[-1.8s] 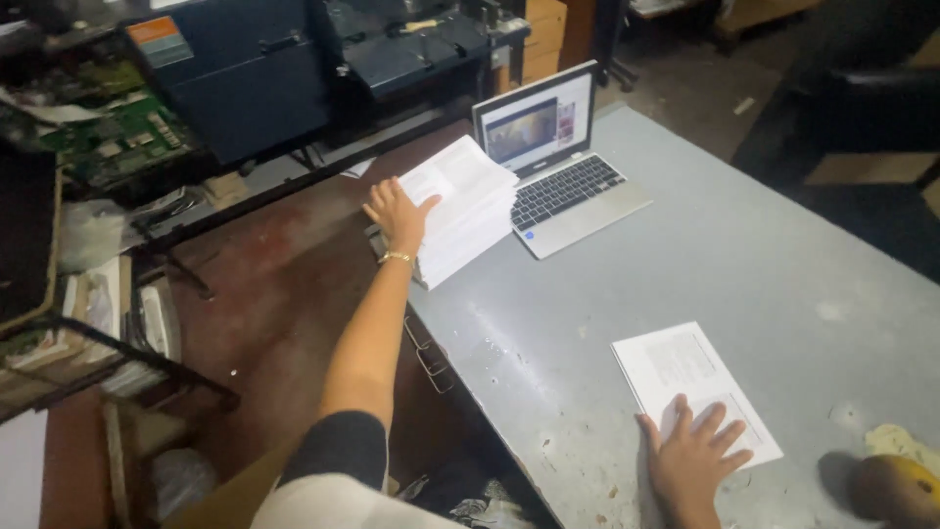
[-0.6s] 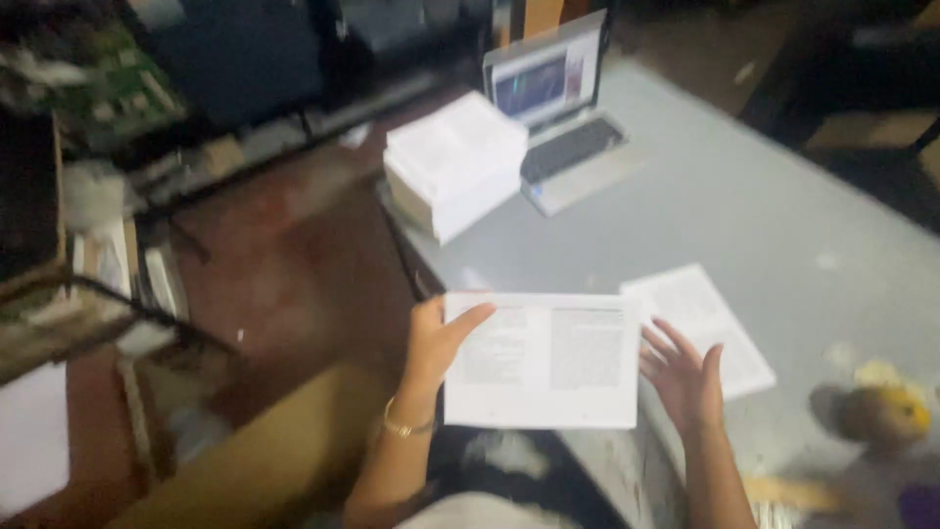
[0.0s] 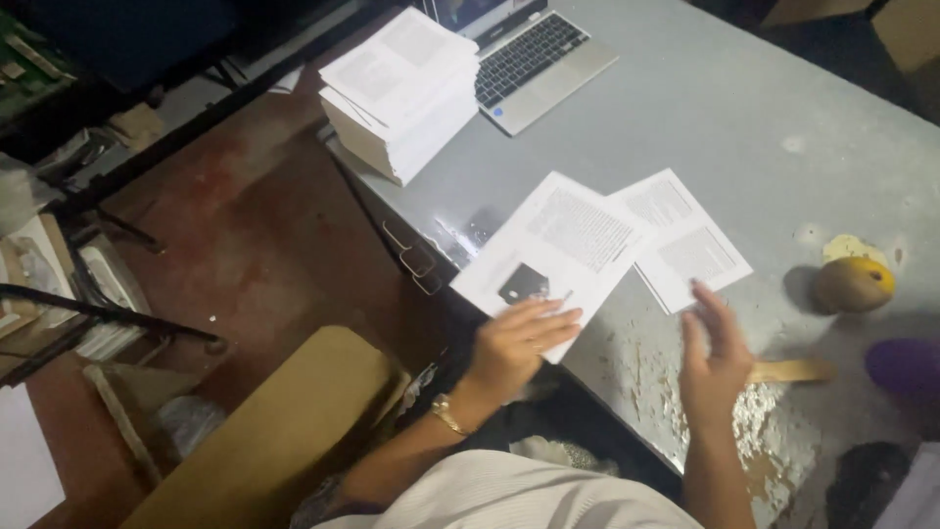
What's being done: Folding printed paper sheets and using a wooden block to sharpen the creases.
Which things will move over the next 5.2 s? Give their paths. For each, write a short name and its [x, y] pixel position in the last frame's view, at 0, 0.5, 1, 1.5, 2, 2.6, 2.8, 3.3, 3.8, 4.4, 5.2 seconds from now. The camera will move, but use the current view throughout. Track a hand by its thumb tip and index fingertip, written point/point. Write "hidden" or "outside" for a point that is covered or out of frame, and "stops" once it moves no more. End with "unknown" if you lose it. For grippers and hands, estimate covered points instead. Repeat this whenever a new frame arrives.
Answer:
printed paper sheet with black picture: [552, 264] [566, 310] [572, 310] [628, 307] [583, 309] [548, 301] [533, 307] [512, 293] [521, 310] [552, 332] [557, 336]
left hand: [561, 342]/[576, 334] [522, 331]/[504, 306] [520, 316]/[511, 297] [623, 360]/[625, 314] [570, 332]/[578, 317] [518, 341]/[519, 308] [499, 326]/[508, 310] [483, 315]/[480, 323] [485, 335]/[487, 327] [504, 345]/[494, 351] [513, 350]/[507, 338]
right hand: [677, 318]/[689, 292] [552, 387]/[567, 350] [594, 382]/[597, 359] [656, 359]/[721, 355] [613, 374]/[638, 321] [583, 347]/[580, 312] [539, 384]/[559, 316] [590, 358]/[586, 304] [566, 326]/[575, 314] [626, 364]/[636, 346] [651, 358]/[647, 349]

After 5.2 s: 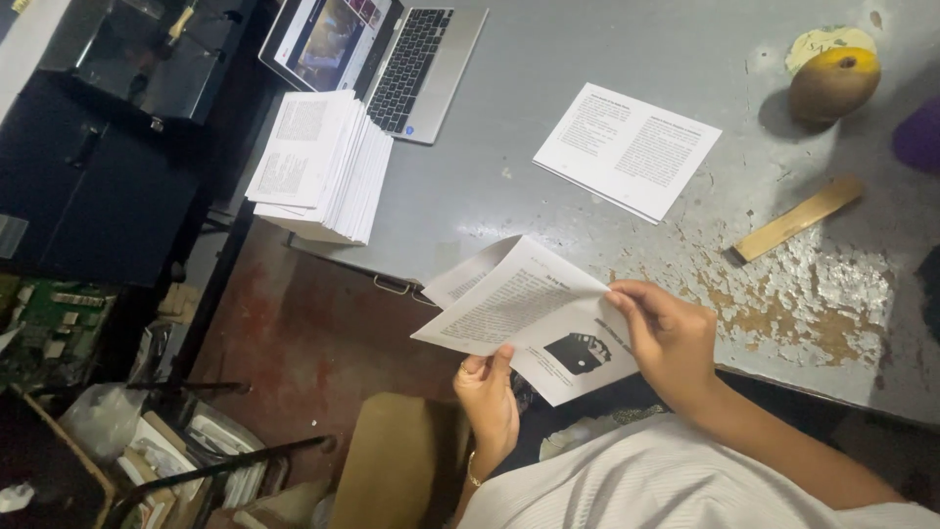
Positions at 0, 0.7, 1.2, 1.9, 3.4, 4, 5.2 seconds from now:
printed paper sheet with black picture: [529, 317] [551, 236] [546, 241] [555, 239] [558, 243] [562, 249] [638, 278]
flat wooden block: [796, 220] [796, 220] [796, 220] [796, 220] [796, 220] [796, 220] [753, 249]
left hand: [506, 348]/[498, 338] [506, 248]/[497, 249] [507, 251]/[492, 254] [521, 250]/[503, 246] [517, 249]/[500, 230] [608, 287]/[611, 260] [670, 336]/[657, 313]
right hand: [612, 297]/[607, 289] [609, 218]/[611, 217] [601, 224]/[603, 223] [608, 226]/[612, 220] [607, 230]/[612, 225] [649, 221]/[648, 222] [710, 244]/[705, 244]

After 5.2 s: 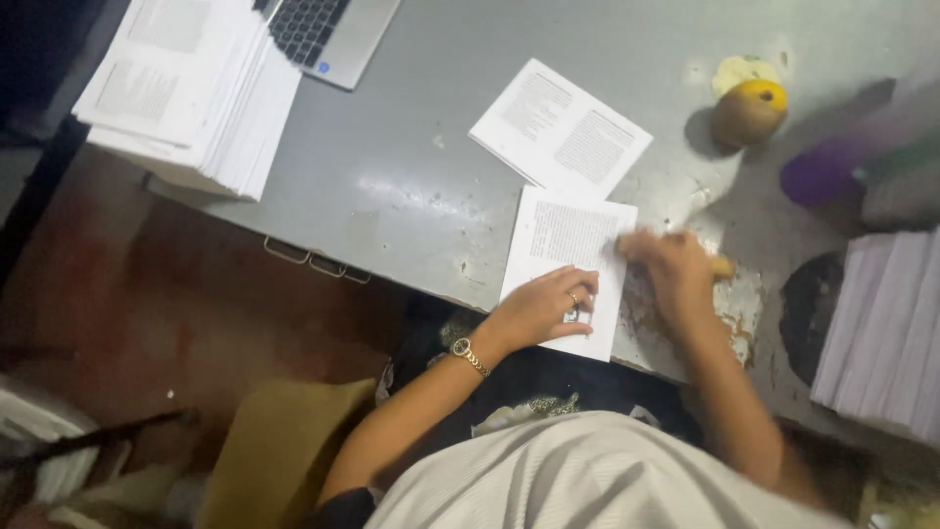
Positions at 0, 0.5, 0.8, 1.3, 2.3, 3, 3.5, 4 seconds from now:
printed paper sheet with black picture: [567, 272] [567, 271] [549, 286] [507, 276] [553, 361] [549, 196] [560, 132] [596, 195]
flat wooden block: [676, 256] [753, 321] [735, 290] stops
left hand: [591, 331]/[581, 307] [584, 337]/[577, 316] [485, 346]/[521, 320] [470, 336]/[490, 346] [434, 308]/[449, 293] [487, 342]/[482, 291] [420, 348]/[433, 329] [442, 501]/[444, 477]
right hand: [635, 245]/[630, 244] [700, 324]/[687, 314] [657, 292]/[636, 263] [589, 299]/[583, 260] [590, 310]/[596, 321] [626, 187]/[623, 155] [561, 161]/[569, 120] [793, 183]/[793, 35]

